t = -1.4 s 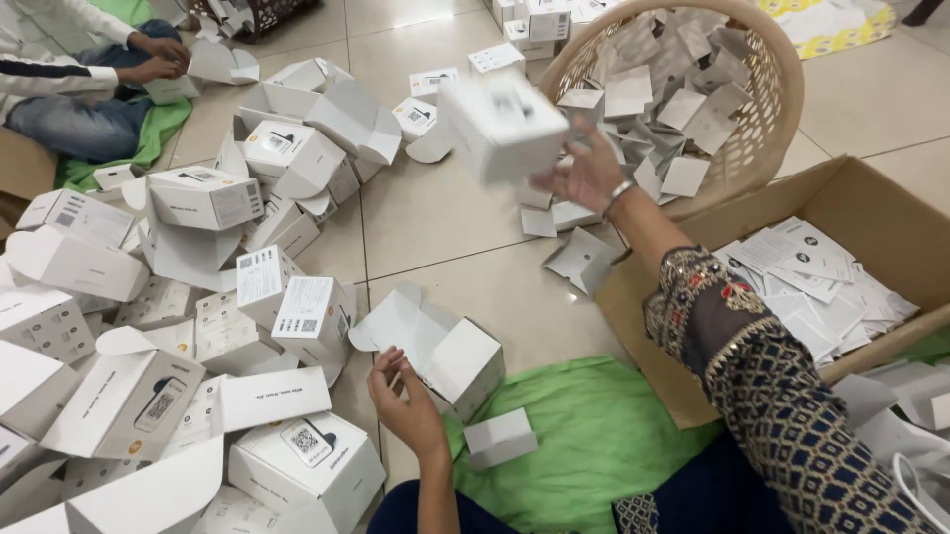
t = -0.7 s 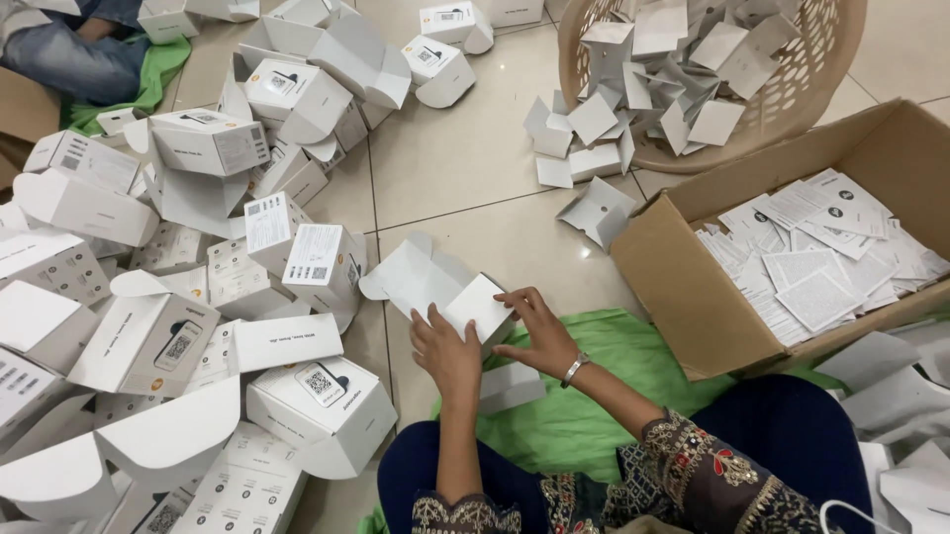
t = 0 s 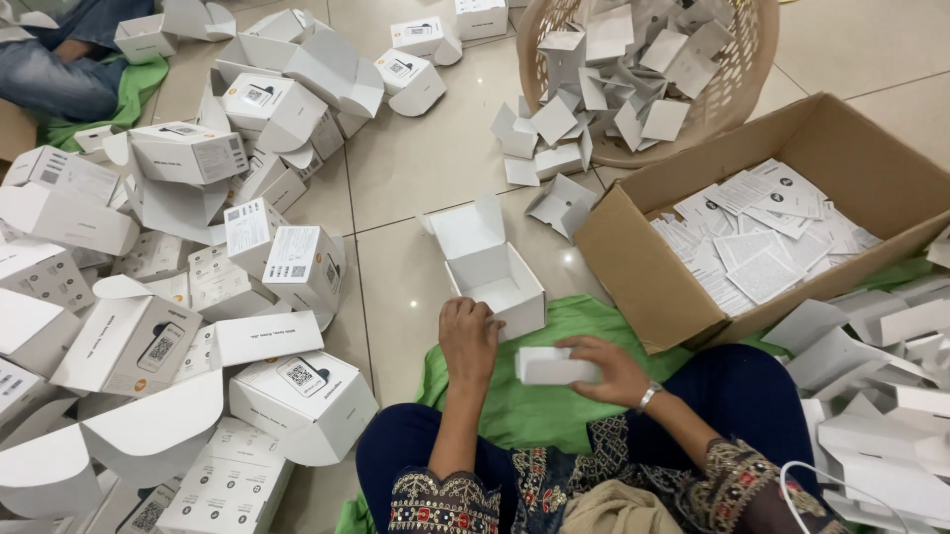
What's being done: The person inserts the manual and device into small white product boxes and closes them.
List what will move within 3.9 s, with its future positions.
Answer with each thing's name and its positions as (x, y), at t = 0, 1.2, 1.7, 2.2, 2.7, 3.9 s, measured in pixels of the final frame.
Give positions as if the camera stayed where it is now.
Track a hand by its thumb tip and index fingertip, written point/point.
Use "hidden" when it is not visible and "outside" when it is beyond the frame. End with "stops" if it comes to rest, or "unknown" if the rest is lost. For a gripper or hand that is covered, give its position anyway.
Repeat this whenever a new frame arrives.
white product box with hinged lid: (490, 279) (488, 329) stops
small folded white cardboard insert: (555, 366) (605, 337) stops
white paper manual leaflets: hidden hidden hidden hidden (739, 182) (716, 192)
left hand: (498, 322)/(487, 318) (694, 243)/(688, 239) (662, 256)/(664, 246) (665, 255)/(669, 247) (686, 237)/(672, 231) (666, 213)/(661, 220)
right hand: (576, 389)/(567, 367) (700, 244)/(693, 224) (678, 233)/(687, 206) (690, 249)/(683, 223) (718, 203)/(738, 193) (724, 214)/(721, 198)

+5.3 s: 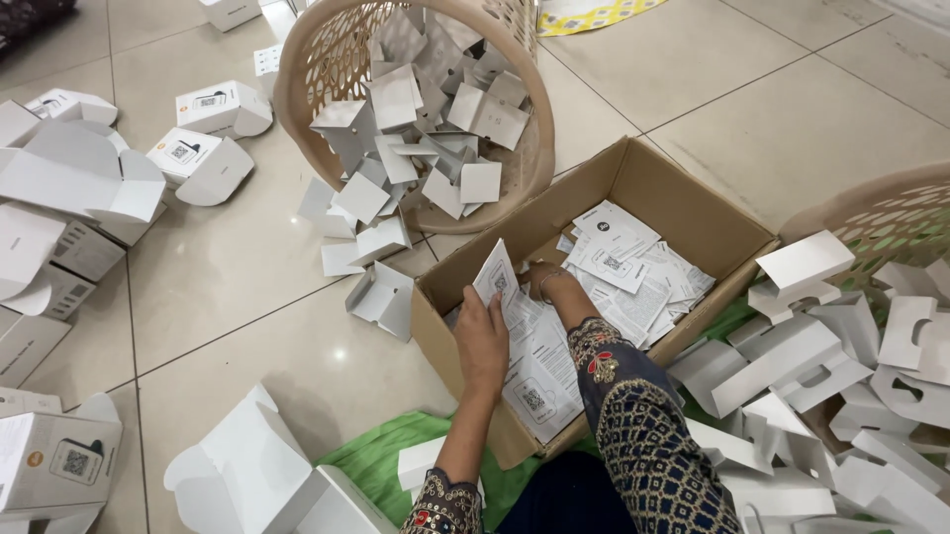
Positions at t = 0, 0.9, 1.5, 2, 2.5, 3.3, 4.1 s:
white product box with hinged lid: (285, 482) (285, 482) (285, 482) (285, 531) outside stops
small folded white cardboard insert: (425, 464) (425, 464) (425, 464) (433, 465) (368, 499) (277, 530) outside
white paper manual leaflets: (497, 282) outside outside outside stops
left hand: (497, 294)/(482, 300) (334, 465)/(322, 462) (357, 494)/(313, 485) (412, 512)/(365, 473) (374, 501)/(358, 462) (333, 483)/(320, 464) (301, 471)/(317, 460)
right hand: (534, 289)/(515, 279) (423, 470)/(430, 442) outside/(374, 528) (438, 510)/(427, 480) outside/(354, 511) outside/(325, 489) (349, 516)/(356, 459)

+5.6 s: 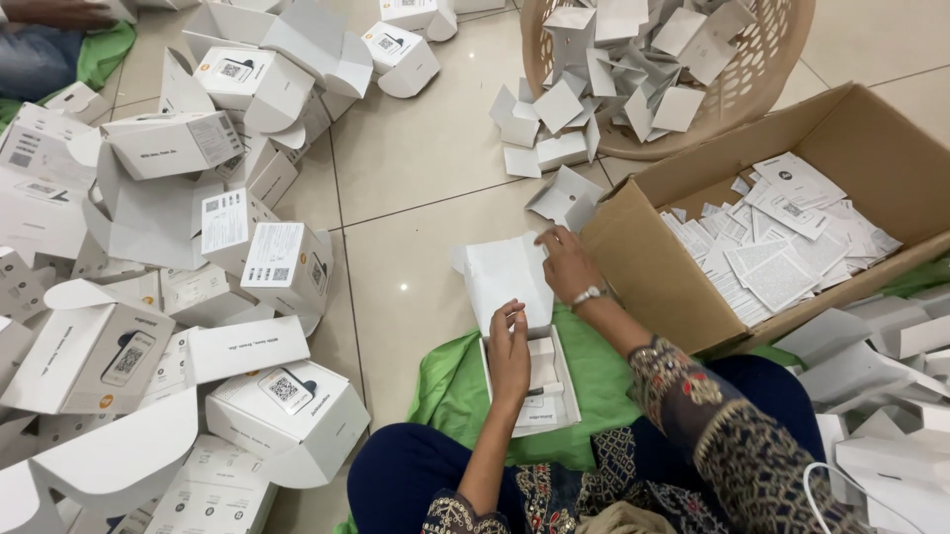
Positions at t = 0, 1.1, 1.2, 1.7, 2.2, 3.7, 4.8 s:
white product box with hinged lid: (522, 349) (522, 349) (522, 349) (522, 349) (522, 349) (535, 375) (525, 357)
white cardboard insert with hole: (566, 200) (603, 325) (569, 345) (562, 354) (542, 367) (536, 383) (528, 360)
left hand: (519, 314)/(520, 306) (476, 305)/(480, 290) (502, 309)/(510, 294) (531, 334)/(528, 331) (505, 330)/(507, 326) (501, 343)/(508, 341) (464, 326)/(460, 321)
right hand: (552, 259)/(539, 243) (615, 311)/(606, 299) (609, 333)/(600, 328) (601, 324)/(580, 318) (553, 340)/(538, 316) (544, 346)/(545, 341) (543, 383)/(540, 336)

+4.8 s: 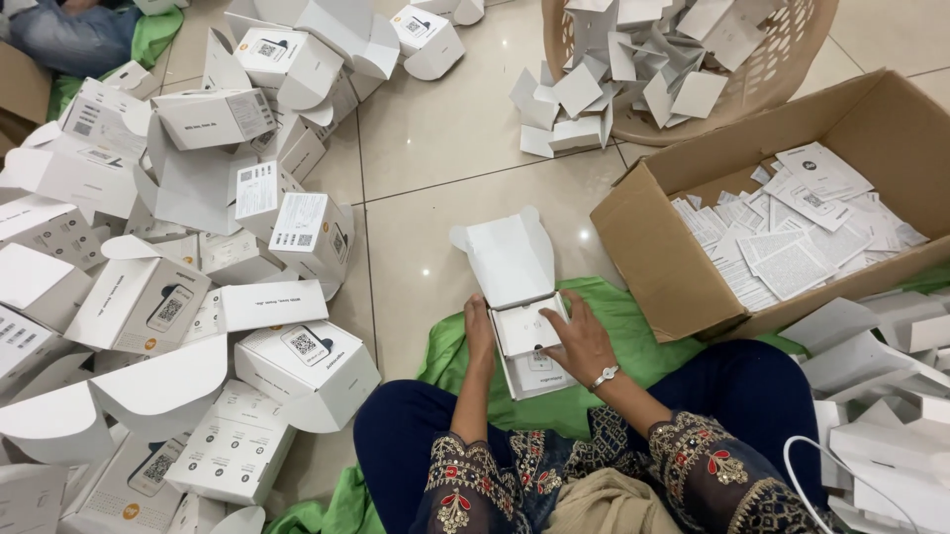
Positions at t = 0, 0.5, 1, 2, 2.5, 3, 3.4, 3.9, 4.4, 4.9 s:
white product box with hinged lid: (524, 323) (536, 328) (530, 343) (535, 333) (539, 284) (542, 281) (543, 284) (539, 285) stops
left hand: (473, 297)/(470, 293) (493, 284)/(492, 279) (478, 302)/(484, 292) (514, 334)/(490, 326) (483, 283)/(490, 275) (485, 281)/(493, 269) (479, 280)/(489, 266) (495, 280)/(493, 263) (492, 303)/(490, 260) (504, 304)/(494, 266)
right hand: (545, 355)/(544, 308) (557, 331)/(565, 305) (595, 302)/(575, 304) (545, 330)/(569, 290) (586, 268)/(570, 258) (589, 256)/(570, 247) (588, 253)/(571, 249) (585, 254)/(569, 251) (579, 253)/(563, 251) (569, 268)/(563, 250)

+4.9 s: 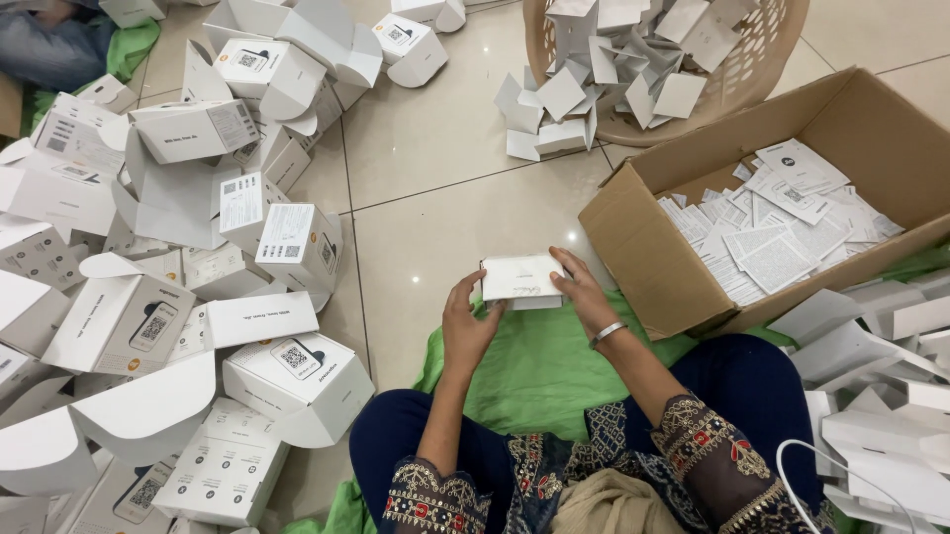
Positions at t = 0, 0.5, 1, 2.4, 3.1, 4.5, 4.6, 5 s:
white product box with hinged lid: (522, 282) (522, 288) (522, 288) outside stops
white product box with hinged lid: (298, 248) (298, 248) (298, 248) (298, 248) (301, 229) (553, 315) (544, 324) (535, 307)
left hand: (494, 306)/(483, 268) (499, 317)/(479, 285) (492, 328)/(488, 295) (454, 264)/(454, 259) (331, 252)/(263, 235) (480, 256)/(490, 273) (496, 271)/(507, 286) (494, 282)/(500, 286)
right hand: (557, 268)/(551, 251) (553, 307)/(564, 277) (558, 297)/(558, 290) (455, 238)/(460, 231) (486, 355)/(447, 318) (588, 331)/(588, 311) (569, 330)/(572, 309) (504, 306)/(494, 258)

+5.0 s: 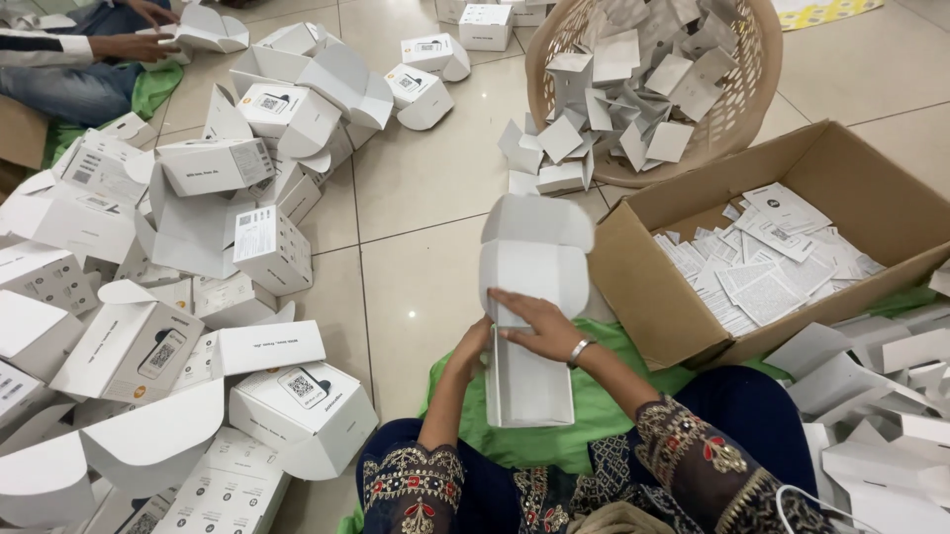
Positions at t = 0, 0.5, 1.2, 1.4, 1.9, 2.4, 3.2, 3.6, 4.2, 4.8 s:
white product box with hinged lid: (530, 338) (522, 345) (503, 330) stops
white folded paper manual leaflets: hidden hidden (700, 247) (696, 237) (685, 236) (740, 208) (744, 211) (731, 200) (743, 200) (741, 197)
left hand: (490, 314)/(496, 318) (484, 313)/(458, 295) (681, 251)/(686, 230) (671, 263)/(668, 247) (669, 255)/(667, 242) (676, 224)/(652, 203) (674, 223)/(676, 219) (673, 228)/(684, 227) (679, 223)/(674, 212) (671, 224)/(662, 202)
right hand: (500, 335)/(491, 290) (549, 306)/(539, 285) (671, 286)/(674, 263) (665, 286)/(677, 250) (652, 276)/(657, 254) (728, 201)/(714, 215) (754, 228)/(748, 229) (727, 228)/(715, 221) (742, 223)/(738, 218) (746, 197)/(725, 197)

